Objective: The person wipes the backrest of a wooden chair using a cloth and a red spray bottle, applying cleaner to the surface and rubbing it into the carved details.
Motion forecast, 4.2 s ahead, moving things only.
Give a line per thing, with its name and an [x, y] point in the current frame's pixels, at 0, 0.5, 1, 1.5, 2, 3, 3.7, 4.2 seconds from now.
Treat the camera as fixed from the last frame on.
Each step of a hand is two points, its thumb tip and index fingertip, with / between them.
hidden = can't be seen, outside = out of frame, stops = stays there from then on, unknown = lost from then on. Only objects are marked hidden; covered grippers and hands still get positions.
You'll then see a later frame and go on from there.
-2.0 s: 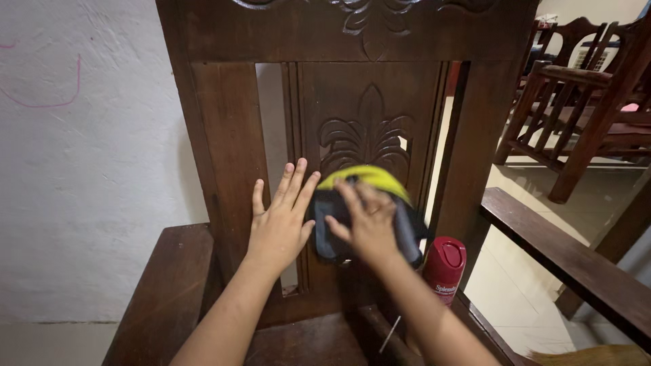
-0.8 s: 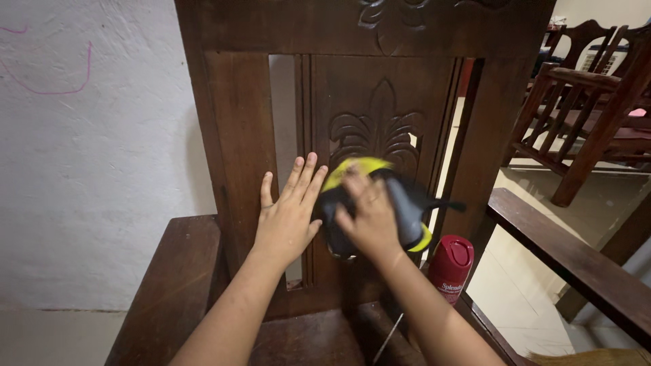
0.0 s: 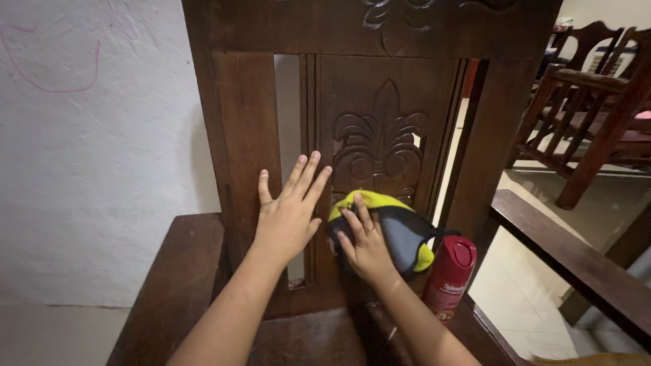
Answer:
gray and yellow cloth: [381, 232] [350, 238] [354, 228] [356, 210] [364, 210] [380, 197] [373, 193] [368, 197]
left hand: [317, 224]/[328, 169] [315, 221]/[330, 172] [312, 219]/[330, 171] [318, 207]/[330, 177] [375, 213]/[371, 176] [387, 204]/[385, 170] [374, 193]/[376, 158] [359, 190]/[358, 162]
right hand: [338, 234]/[344, 206] [325, 214]/[354, 189] [328, 206]/[356, 177] [352, 205]/[370, 165] [434, 219]/[411, 191] [480, 235]/[468, 210] [425, 173]/[445, 129] [407, 175]/[466, 126]

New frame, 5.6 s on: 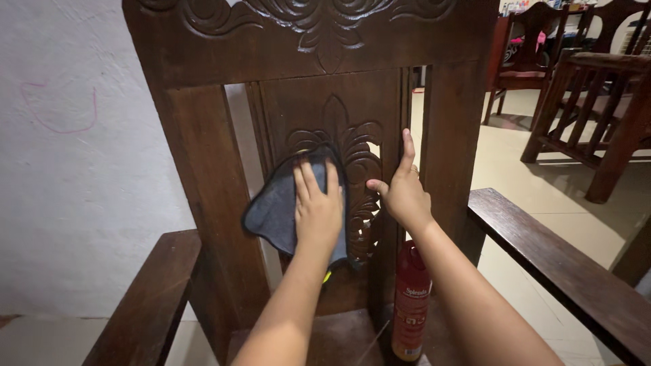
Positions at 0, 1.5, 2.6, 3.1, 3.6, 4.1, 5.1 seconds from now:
gray and yellow cloth: [297, 208] [289, 246] [293, 227] [286, 240] [288, 231] [283, 235] [286, 239]
left hand: [343, 189]/[329, 160] [294, 237]/[295, 203] [299, 211]/[304, 179] [292, 217]/[293, 186] [283, 196]/[286, 168] [246, 167]/[248, 150] [264, 203]/[267, 162]
right hand: [369, 185]/[413, 133] [369, 184]/[409, 136] [368, 188]/[410, 141] [366, 192]/[390, 143] [293, 203]/[303, 170] [254, 165]/[283, 170] [279, 202]/[292, 177]

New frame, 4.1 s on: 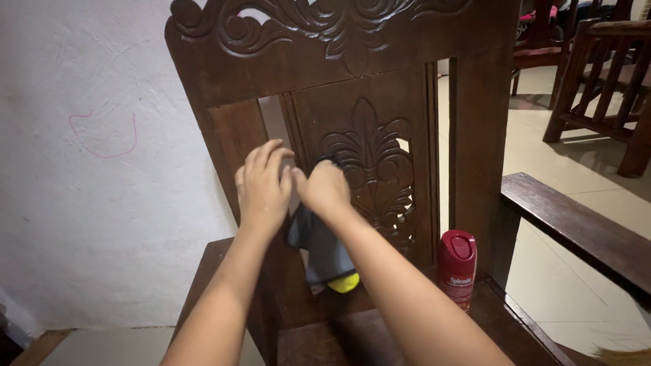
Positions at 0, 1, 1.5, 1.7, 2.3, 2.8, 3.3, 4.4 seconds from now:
gray and yellow cloth: [324, 232] [329, 236] [335, 244] [329, 230] [344, 251] [340, 258] [332, 244] [336, 253]
left hand: [289, 171]/[290, 154] [306, 203]/[306, 164] [313, 193]/[304, 163] [317, 193]/[309, 171] [333, 199]/[326, 187] [329, 199]/[326, 179] [323, 205]/[316, 178] [313, 204]/[315, 196]
right hand: [293, 168]/[319, 171] [319, 201]/[329, 177] [317, 220]/[329, 192] [318, 198]/[328, 171] [340, 215]/[338, 183] [320, 222]/[334, 189] [328, 208]/[346, 174] [355, 222]/[374, 183]

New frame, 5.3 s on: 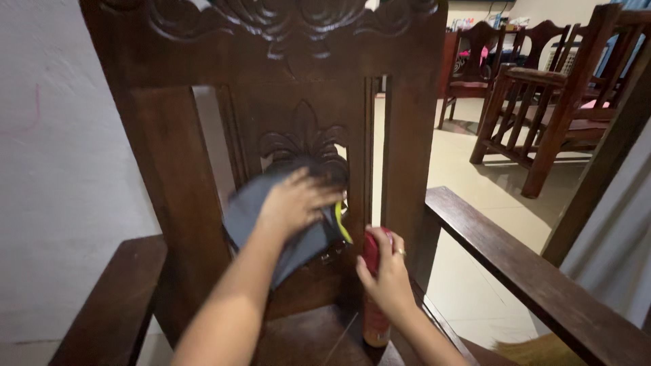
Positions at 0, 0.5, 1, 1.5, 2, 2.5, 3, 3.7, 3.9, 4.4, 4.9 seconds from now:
gray and yellow cloth: [286, 220] [292, 222] [296, 244] [298, 254] [267, 264] [261, 265] [261, 262] [261, 260] [267, 262] [281, 249] [303, 219]
red spray can: [377, 287] [385, 283] [390, 282] [389, 288] [376, 273] [354, 264] [376, 267] [396, 265] stops
left hand: [322, 222]/[342, 194] [322, 222]/[347, 208] [329, 242]/[354, 225] [327, 251]/[345, 221] [271, 265]/[295, 234] [266, 266]/[288, 233] [265, 263]/[289, 232] [263, 261]/[292, 213] [266, 261]/[291, 205] [256, 222]/[277, 200] [259, 229]/[264, 185]
right hand: [360, 258]/[373, 226] [367, 259]/[389, 230] [370, 258]/[391, 231] [370, 265]/[394, 239] [360, 243]/[384, 216] [334, 231]/[355, 210] [356, 243]/[382, 222] [364, 257]/[369, 229] [285, 277]/[283, 236] [273, 217]/[279, 187] [309, 184]/[329, 155]

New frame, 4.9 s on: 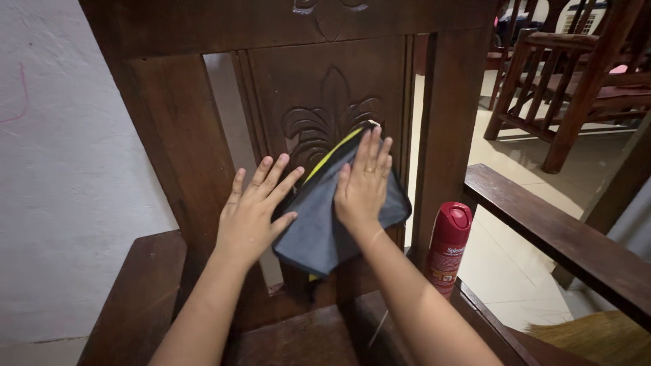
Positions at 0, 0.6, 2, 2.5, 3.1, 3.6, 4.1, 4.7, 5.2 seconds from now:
gray and yellow cloth: [341, 205] [323, 222] [325, 219] [328, 222] [334, 225] [317, 245] [321, 266] [341, 220] [330, 244]
left hand: [296, 218]/[300, 168] [284, 220]/[296, 164] [281, 215]/[311, 175] [296, 212]/[304, 198] [298, 226]/[310, 201] [291, 230]/[291, 216] [307, 224]/[320, 189] [310, 218]/[320, 182] [311, 221]/[311, 174]
right hand: [346, 166]/[369, 133] [307, 190]/[324, 150] [317, 186]/[319, 152] [322, 202]/[350, 169] [343, 187]/[383, 166] [319, 219]/[351, 186] [313, 240]/[339, 211] [352, 180]/[390, 171] [315, 206]/[345, 172]

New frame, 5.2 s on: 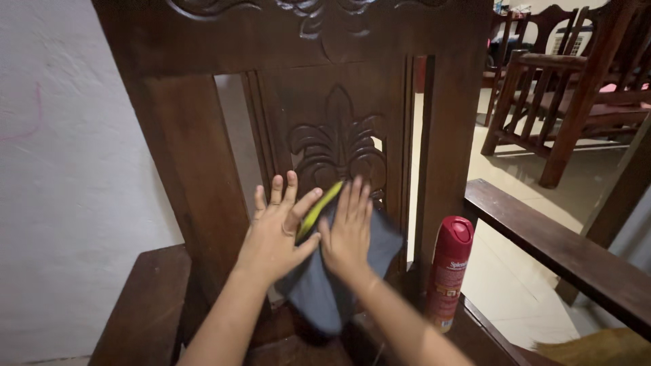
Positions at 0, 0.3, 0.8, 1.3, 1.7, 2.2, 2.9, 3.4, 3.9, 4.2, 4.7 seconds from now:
gray and yellow cloth: [336, 256] [344, 219] [339, 235] [358, 196] [364, 265] [342, 255] [341, 262] [338, 260] [368, 284] [326, 255] [333, 275]
left hand: [317, 233]/[317, 187] [316, 233]/[315, 185] [312, 236]/[313, 185] [309, 233]/[313, 184] [306, 234]/[310, 183] [308, 235]/[305, 180] [299, 241]/[303, 184] [279, 237]/[301, 182] [275, 238]/[307, 190] [296, 232]/[298, 183] [289, 234]/[302, 226]
right hand: [320, 218]/[349, 184] [318, 181]/[341, 143] [317, 196]/[337, 154] [369, 147]/[396, 123] [332, 254]/[317, 228] [323, 233]/[319, 200] [312, 244]/[298, 214] [310, 236]/[301, 207] [346, 267]/[334, 243] [301, 229]/[294, 197] [335, 268]/[321, 250]

